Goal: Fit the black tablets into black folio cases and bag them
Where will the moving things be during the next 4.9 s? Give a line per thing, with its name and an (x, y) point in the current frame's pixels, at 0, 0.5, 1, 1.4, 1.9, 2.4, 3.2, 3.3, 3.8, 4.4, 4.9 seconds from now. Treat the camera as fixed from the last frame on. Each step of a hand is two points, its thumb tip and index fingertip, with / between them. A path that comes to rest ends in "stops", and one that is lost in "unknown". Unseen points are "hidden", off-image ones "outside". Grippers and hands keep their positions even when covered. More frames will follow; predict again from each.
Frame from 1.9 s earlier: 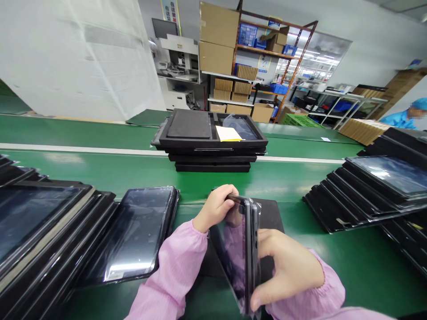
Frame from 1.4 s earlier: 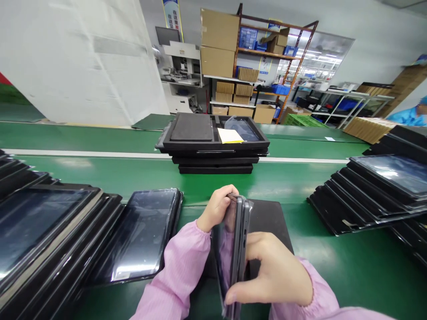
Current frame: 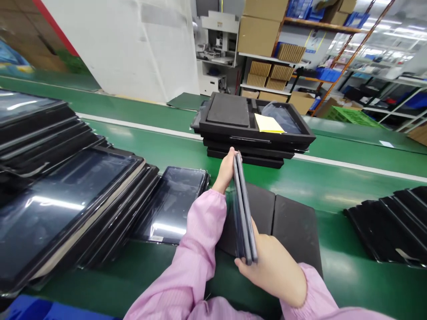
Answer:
black tablet in clear film: (241, 209) (238, 213) (240, 217) (240, 218) (241, 219) (242, 219) (245, 225) (244, 226) (247, 226) (251, 223) (251, 220)
black tablet in clear film: (248, 209) (245, 212) (248, 216) (248, 217) (250, 218) (250, 218) (253, 225) (253, 226) (257, 226) (264, 221) (265, 219)
left hand: (234, 141)/(240, 160) (232, 141)/(240, 161) (235, 141)/(242, 162) (236, 140)/(243, 162) (238, 141)/(244, 162) (236, 141)/(244, 162) (242, 144)/(249, 166) (242, 146)/(250, 166) (245, 151)/(251, 167) (250, 153)/(254, 166) (249, 152)/(253, 164)
right hand: (243, 261)/(239, 215) (247, 269)/(238, 222) (251, 302)/(238, 221) (249, 289)/(236, 225) (252, 290)/(238, 236) (257, 295)/(238, 230) (261, 278)/(241, 234) (260, 280)/(242, 238) (262, 278)/(258, 261) (272, 267)/(268, 259) (276, 263)/(270, 257)

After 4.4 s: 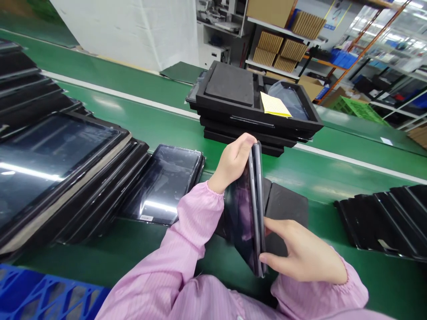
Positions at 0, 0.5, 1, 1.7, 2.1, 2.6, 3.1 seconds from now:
black tablet in clear film: (246, 210) (247, 207) (248, 213) (251, 225) (257, 234) (260, 240) (252, 241)
black tablet in clear film: (260, 209) (261, 207) (264, 215) (265, 227) (272, 237) (273, 243) (263, 243)
left hand: (255, 134)/(256, 150) (253, 133)/(254, 148) (259, 137)/(259, 153) (267, 165)/(265, 162) (271, 200)/(280, 168) (275, 208)/(283, 177) (279, 189)/(277, 179)
right hand: (263, 253)/(260, 245) (267, 249)/(262, 244) (263, 246)/(262, 245) (264, 198)/(258, 176) (272, 190)/(262, 170) (274, 200)/(267, 175) (273, 193)/(270, 171)

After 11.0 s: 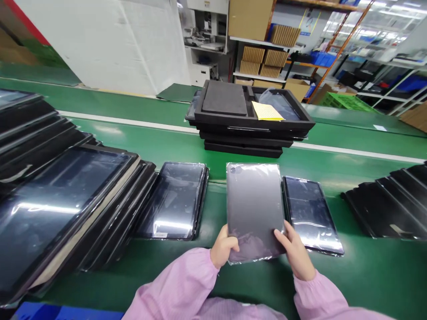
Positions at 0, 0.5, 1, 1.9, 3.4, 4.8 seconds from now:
black tablet in clear film: (255, 212) (289, 221) (244, 212) (251, 215) hidden hidden
black tablet in clear film: (312, 213) (312, 213) (312, 213) (306, 219) (283, 229) outside
black foam pad: hidden (262, 220) (262, 220) (257, 228) hidden hidden
black foam pad: (308, 219) (308, 219) (308, 219) (300, 229) hidden hidden
left hand: (235, 247)/(240, 231) (247, 233)/(246, 206) (236, 215)/(229, 200) (237, 212)/(232, 205) (270, 226)/(258, 205) (356, 261)/(352, 249)
right hand: (273, 226)/(273, 218) (302, 233)/(292, 223) (303, 226)/(299, 213) (317, 215)/(313, 219) (303, 235)/(304, 222) outside

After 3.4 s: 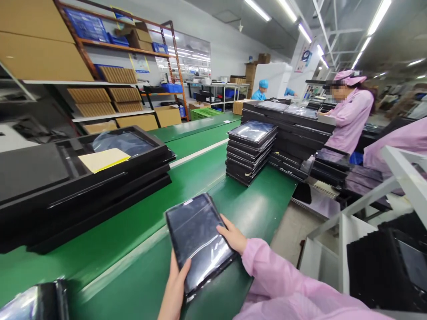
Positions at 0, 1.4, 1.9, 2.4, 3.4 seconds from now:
black tablet in clear film: (199, 241) (272, 180) stops
left hand: (185, 252)/(172, 242) (248, 208)/(247, 201) (245, 207)/(245, 202) (251, 191)/(247, 184) (259, 192)/(257, 188)
right hand: (213, 228)/(213, 216) (283, 181)/(285, 179) (279, 181)/(282, 180) (280, 179)/(280, 178) unknown

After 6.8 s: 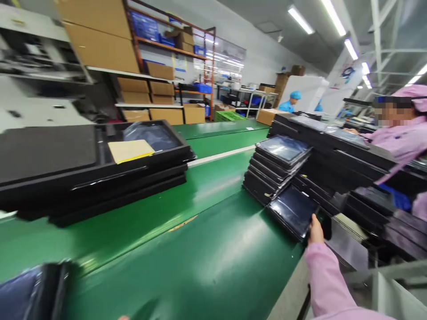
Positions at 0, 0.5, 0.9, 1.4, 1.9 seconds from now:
black tablet in clear film: (23, 295) (23, 295) outside outside (196, 258)

